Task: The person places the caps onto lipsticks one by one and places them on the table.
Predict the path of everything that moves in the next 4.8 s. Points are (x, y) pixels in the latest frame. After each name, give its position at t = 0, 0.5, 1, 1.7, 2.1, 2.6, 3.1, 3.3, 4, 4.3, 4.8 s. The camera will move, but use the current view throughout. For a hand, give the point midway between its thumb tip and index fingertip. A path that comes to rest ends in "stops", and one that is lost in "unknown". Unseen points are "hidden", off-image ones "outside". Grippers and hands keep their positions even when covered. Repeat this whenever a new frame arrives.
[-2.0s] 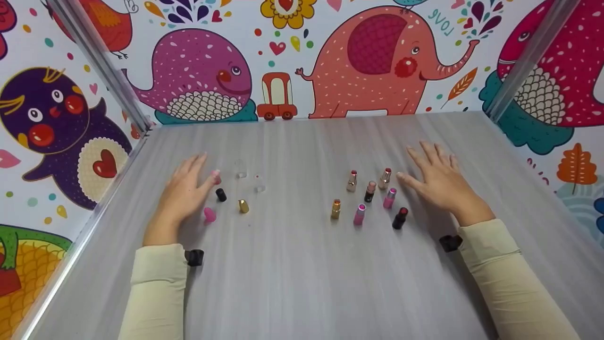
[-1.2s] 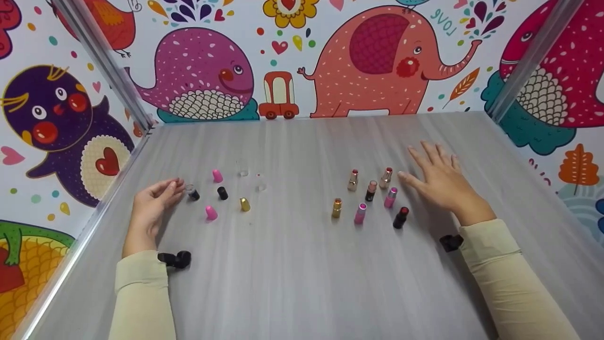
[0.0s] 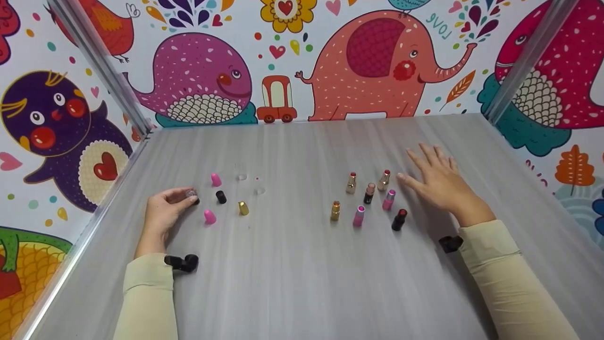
black cap with clear top: (193, 196) (194, 197) (193, 197) (194, 196) (194, 196) (193, 197) (193, 197) (193, 197) (194, 188) (193, 180) (202, 173)
left hand: (194, 197) (195, 199) (194, 199) (195, 199) (195, 198) (195, 199) (195, 198) (194, 198) (194, 188) (192, 180) (202, 172)
right hand: (402, 168) (412, 165) (410, 202) (400, 224) (397, 225) (396, 228) (395, 228) (395, 228) (395, 228) (396, 228) (400, 228)

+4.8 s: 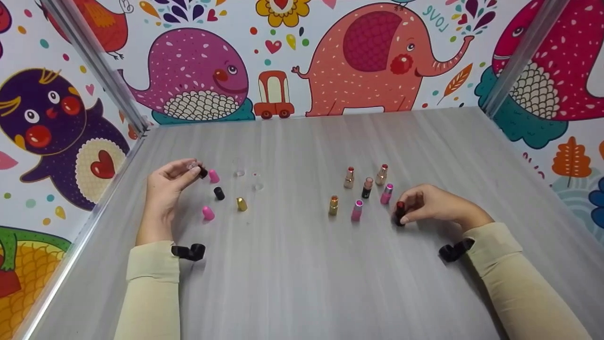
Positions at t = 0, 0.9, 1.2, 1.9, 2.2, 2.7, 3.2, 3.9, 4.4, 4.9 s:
black cap with clear top: (199, 169) (216, 164) (225, 163) (246, 165) (256, 165) (274, 169) (285, 171) (296, 175) (303, 178) (309, 181)
red lipstick in black tube: (400, 213) (412, 212) (416, 203) (407, 187) (399, 188) (387, 187) (372, 187) (352, 187) (337, 190) (331, 191)
left hand: (200, 169) (216, 162) (226, 161) (245, 163) (257, 164) (272, 168) (283, 173) (294, 177) (302, 181) (307, 183)
right hand: (398, 222) (412, 220) (414, 212) (405, 197) (397, 198) (386, 200) (371, 198) (352, 198) (338, 201) (331, 202)

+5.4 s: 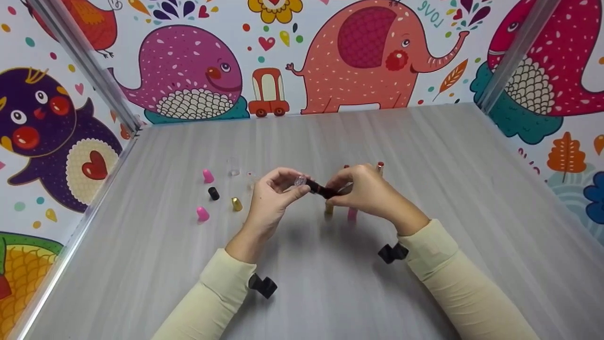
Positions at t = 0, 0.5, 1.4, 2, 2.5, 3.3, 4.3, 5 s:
black cap with clear top: (308, 183) (309, 185) (311, 188) (310, 186) (312, 187) (314, 189) (299, 176) (267, 156)
red lipstick in black tube: (326, 192) (325, 193) (324, 194) (324, 192) (325, 194) (325, 194) (316, 182) (287, 161)
left hand: (306, 187) (309, 189) (311, 192) (311, 189) (312, 190) (315, 191) (299, 178) (266, 157)
right hand: (326, 203) (323, 203) (319, 204) (319, 201) (320, 202) (321, 202) (329, 189) (355, 168)

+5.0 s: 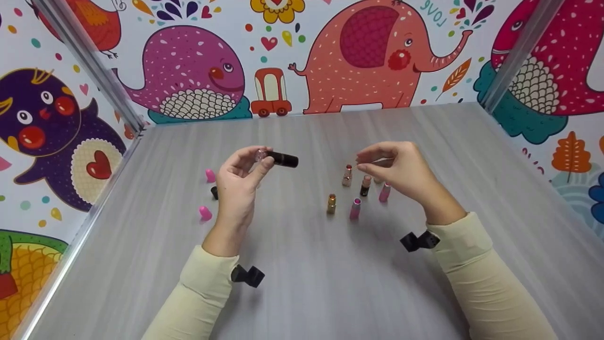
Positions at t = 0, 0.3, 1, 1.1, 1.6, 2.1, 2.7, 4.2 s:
black cap with clear top: (269, 156) (247, 148) (217, 139) (217, 140) (221, 137) (230, 132) (233, 128) (227, 148)
red lipstick in black tube: (289, 161) (267, 151) (238, 141) (237, 141) (239, 141) (243, 138) (243, 136) (230, 157)
left hand: (268, 157) (246, 148) (216, 140) (215, 140) (220, 138) (228, 130) (232, 127) (227, 147)
right hand: (357, 168) (367, 159) (394, 151) (397, 153) (395, 182) (389, 194) (383, 200) (383, 202)

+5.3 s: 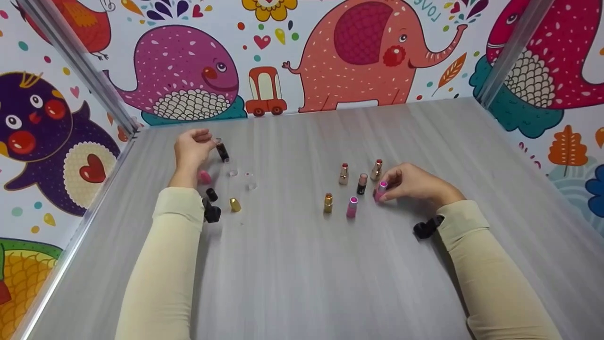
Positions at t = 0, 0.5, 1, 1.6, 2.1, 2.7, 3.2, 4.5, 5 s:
pink lipstick cap: (205, 178) (205, 178) (205, 178) (206, 177) (206, 176) (203, 176) (193, 167) (205, 155) (218, 151)
lipstick in pink tube: (380, 192) (380, 190) (380, 191) (380, 191) (380, 191) (381, 190) (381, 191) (389, 185) (389, 177)
left hand: (212, 140) (198, 146) (198, 162) (204, 176) (208, 179) (204, 176) (195, 167) (204, 153) (218, 149)
right hand: (380, 201) (379, 201) (380, 201) (379, 200) (380, 201) (380, 201) (380, 201) (388, 195) (387, 186)

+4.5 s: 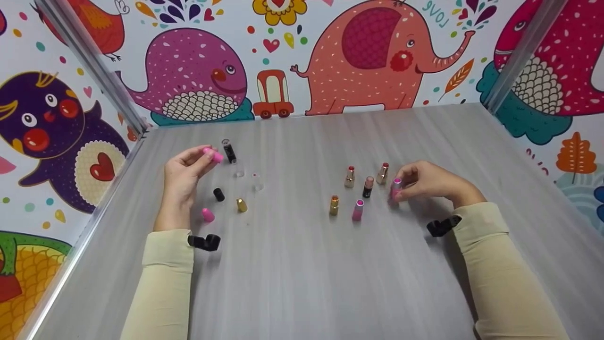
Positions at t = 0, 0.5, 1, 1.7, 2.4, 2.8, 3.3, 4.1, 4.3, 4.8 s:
pink lipstick cap: (213, 155) (227, 151) (244, 151) (260, 154) (280, 162) (291, 168) (308, 179) (322, 190) (324, 191) (328, 194)
lipstick in pink tube: (395, 189) (395, 180) (386, 174) (374, 175) (360, 182) (352, 190) (344, 195) (341, 199) stops
left hand: (213, 154) (226, 150) (242, 149) (258, 152) (278, 162) (290, 169) (308, 179) (323, 191) (325, 193) (328, 196)
right hand: (394, 199) (393, 190) (383, 184) (373, 185) (360, 193) (351, 201) (343, 205) (338, 209) stops

